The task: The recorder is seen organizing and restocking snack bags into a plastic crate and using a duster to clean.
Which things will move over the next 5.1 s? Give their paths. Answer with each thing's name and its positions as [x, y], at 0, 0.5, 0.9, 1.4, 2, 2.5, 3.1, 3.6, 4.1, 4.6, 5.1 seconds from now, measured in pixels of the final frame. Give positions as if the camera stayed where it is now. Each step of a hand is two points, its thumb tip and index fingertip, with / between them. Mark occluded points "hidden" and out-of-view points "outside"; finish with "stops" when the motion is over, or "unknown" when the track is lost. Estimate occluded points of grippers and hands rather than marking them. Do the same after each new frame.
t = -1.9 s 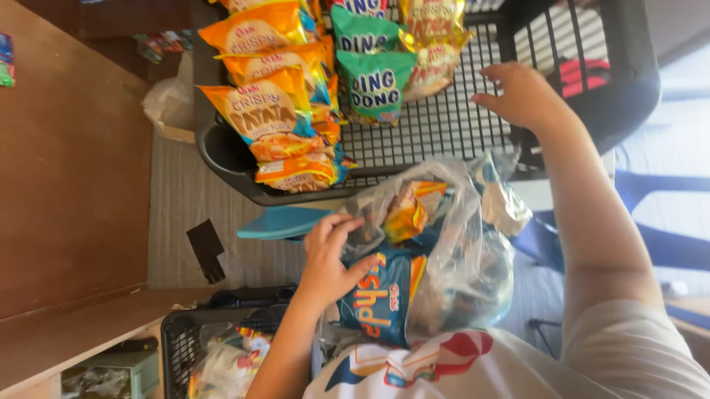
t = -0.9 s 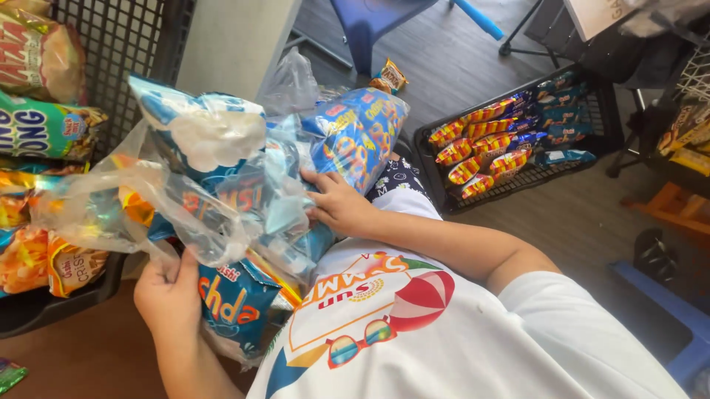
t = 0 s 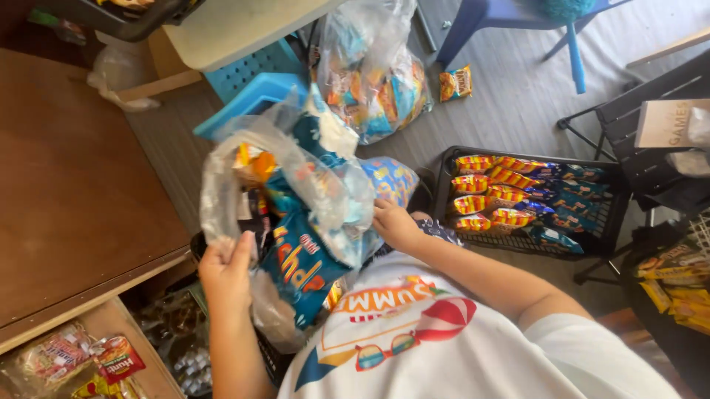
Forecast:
clear plastic bag of snack packets: [294, 222] [368, 184] [370, 157] [350, 162] [365, 158] [376, 188] [362, 189] [361, 202] [382, 164] [377, 166] [385, 175]
orange Crispy Patata packet: [456, 83] [456, 83] [456, 83] [474, 60] [458, 102] [322, 194] [310, 204] [302, 226] [321, 163] [314, 159] [313, 164]
teal Fishda packet: [327, 131] [393, 130] [360, 139] [343, 166] [418, 147] [487, 131] stops
left hand: [244, 236]/[235, 251] [378, 179]/[355, 182] [365, 167]/[341, 165] [357, 177]/[333, 174] [327, 166]/[325, 170] [322, 195]/[333, 196] [332, 227]/[310, 220] [307, 241]/[287, 237] [317, 182]/[304, 174] [406, 231]/[407, 229] [401, 239]/[398, 239]
right hand: [369, 221]/[361, 215] [402, 201]/[405, 203] [445, 119]/[445, 116] [464, 86]/[467, 92] [469, 149]/[468, 147] [359, 233]/[358, 227] [372, 201]/[368, 196] [351, 261]/[351, 250] [448, 138]/[459, 132] [436, 133]/[447, 124] [411, 208]/[396, 190]

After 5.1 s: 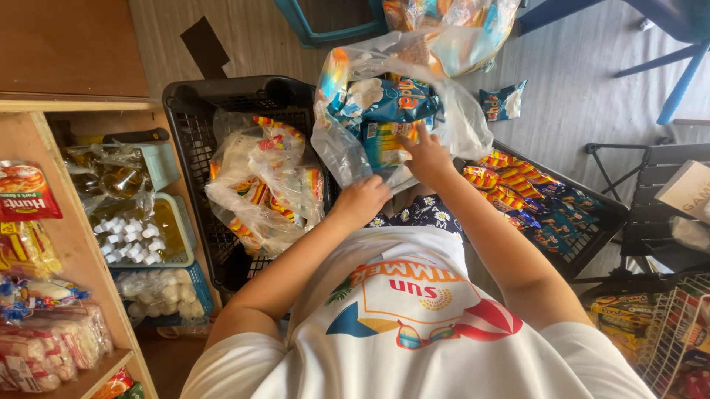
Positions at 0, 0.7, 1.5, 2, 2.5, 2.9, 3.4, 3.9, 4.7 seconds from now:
clear plastic bag of snack packets: [394, 116] [381, 122] [395, 131] [398, 120] [415, 125] [403, 128] [408, 146] [404, 153] [399, 118]
orange Crispy Patata packet: [333, 83] [316, 105] [339, 117] [354, 99] [375, 109] [370, 141] [397, 182] [343, 176] [331, 118]
left hand: [388, 197]/[384, 195] [304, 149]/[268, 131] [322, 137]/[327, 134] [330, 120]/[335, 114] [331, 120]/[332, 142] [308, 129]/[324, 122] [323, 157]/[337, 152] [332, 163]/[334, 154] [319, 100]/[315, 95]
right hand: [407, 164]/[399, 139] [420, 162]/[426, 125] [425, 163]/[425, 150] [404, 196]/[402, 174] [382, 143]/[373, 123] [407, 168]/[391, 155] [440, 192]/[424, 193] [364, 181]/[359, 155] [477, 99]/[472, 93]

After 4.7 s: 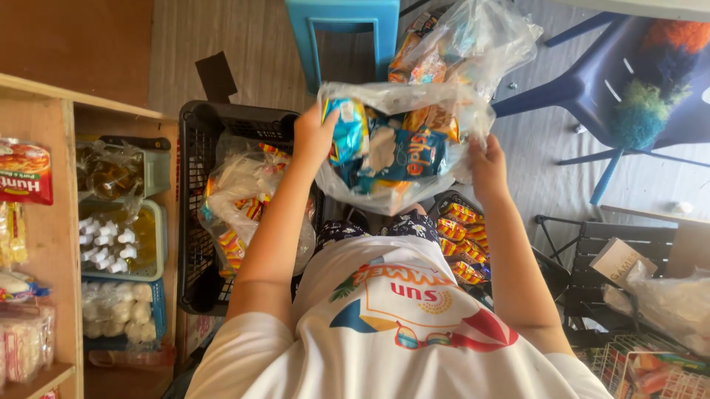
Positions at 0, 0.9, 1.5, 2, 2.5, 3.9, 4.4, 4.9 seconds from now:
clear plastic bag of snack packets: [402, 144] [379, 118] [326, 124] [331, 103] [331, 103] [345, 102] [342, 112] [358, 117]
orange Crispy Patata packet: [346, 130] [334, 95] [401, 122] [408, 89] [447, 52] outside stops
orange Crispy Patata packet: hidden hidden hidden hidden hidden hidden [348, 157] [344, 138]
left hand: [338, 112]/[333, 108] [317, 99]/[308, 95] [319, 110]/[288, 93] [372, 90]/[345, 63] [453, 38]/outside [319, 116]/[303, 105] [344, 170]/[317, 134] [330, 145]/[329, 131]
right hand: [472, 139]/[468, 135] [365, 132]/[374, 108] [412, 128]/[418, 108] [421, 134]/[421, 102] [495, 47]/outside outside [375, 164]/[365, 160] [406, 111]/[412, 113]

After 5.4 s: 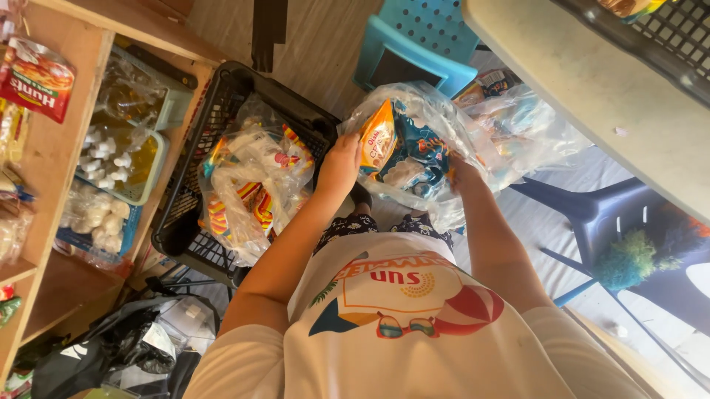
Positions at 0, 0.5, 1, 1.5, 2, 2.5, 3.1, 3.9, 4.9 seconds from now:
clear plastic bag of snack packets: [413, 150] [416, 135] [416, 135] [416, 135] [416, 135] [416, 135] [416, 135] [422, 131] [393, 129]
orange Crispy Patata packet: [449, 164] [436, 157] outside outside outside stops
orange Crispy Patata packet: [378, 137] [386, 142] [413, 140] [547, 145] outside outside outside outside outside
teal Fishda packet: hidden hidden hidden hidden hidden hidden hidden [436, 152] [409, 164]
left hand: [360, 145]/[357, 133] [362, 136]/[361, 133] [363, 112]/[365, 105] [511, 111]/[517, 104] outside [693, 78]/outside [679, 69]/outside [403, 108]/[374, 76] [393, 204]/[363, 150]
right hand: [449, 153]/[448, 151] [441, 170]/[449, 162] outside outside outside outside [709, 93]/outside [697, 146]/[679, 147] [431, 176]/[430, 159]

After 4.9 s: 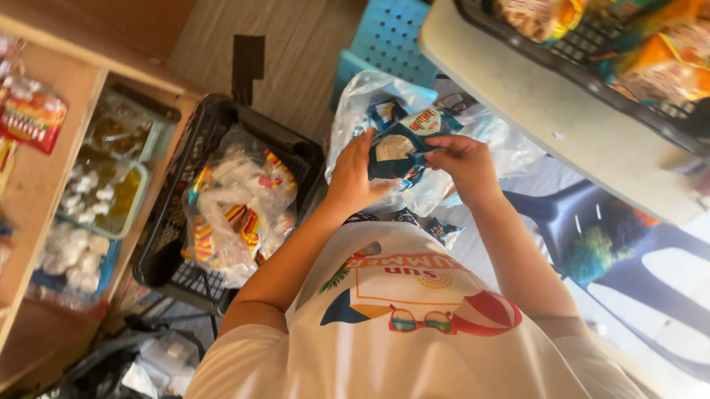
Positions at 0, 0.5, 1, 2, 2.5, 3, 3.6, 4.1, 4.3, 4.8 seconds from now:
teal Fishda packet: [410, 144] [502, 174] [646, 153] outside outside stops
teal Fishda packet: hidden hidden hidden hidden hidden [400, 133] [387, 141] [390, 122] [460, 129] [691, 82]
left hand: [396, 187]/[367, 131] [456, 202]/[461, 163] [575, 186]/[587, 120] [496, 109]/[489, 78] [477, 121]/[475, 96] [385, 142]/[378, 135] [379, 142]/[362, 128] [391, 134]/[378, 120] [442, 144]/[430, 117] [673, 96]/[667, 10]
right hand: [431, 156]/[429, 142] [554, 155]/[562, 144] [685, 158]/[691, 134] outside outside unknown

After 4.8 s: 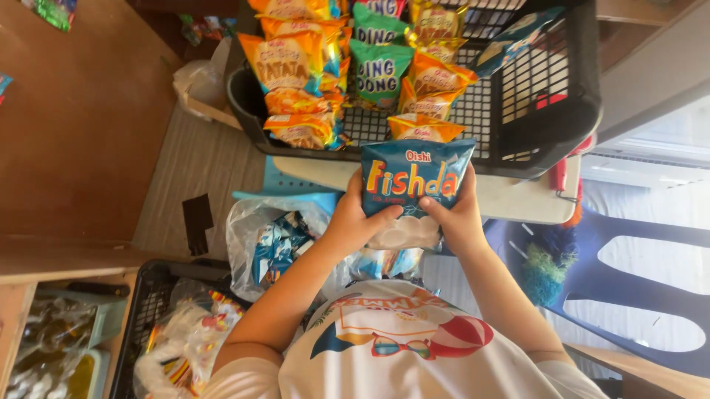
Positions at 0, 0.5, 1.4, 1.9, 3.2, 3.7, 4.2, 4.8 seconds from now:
clear plastic bag of snack packets: [277, 246] [277, 246] [277, 246] [277, 246] [277, 246] [286, 225] [277, 228] [249, 222]
teal Fishda packet: [516, 42] [509, 31] outside outside hidden hidden hidden hidden
teal Fishda packet: [413, 191] [566, 127] [488, 30] [492, 15] [444, 27] stops
teal Fishda packet: hidden hidden hidden hidden hidden [279, 223] [285, 223] [328, 202]
left hand: [398, 208]/[366, 159] [493, 62]/[484, 29] outside outside [283, 152]/[277, 138] [256, 266]/[240, 255] [246, 269]/[225, 252] [279, 198]/[288, 210]
right hand: [417, 206]/[449, 159] [540, 139]/[599, 137] [492, 46]/[521, 37] [495, 38]/[530, 7] [474, 102]/[467, 88] [288, 236]/[282, 229] [292, 219]/[288, 211] [384, 181]/[383, 184]

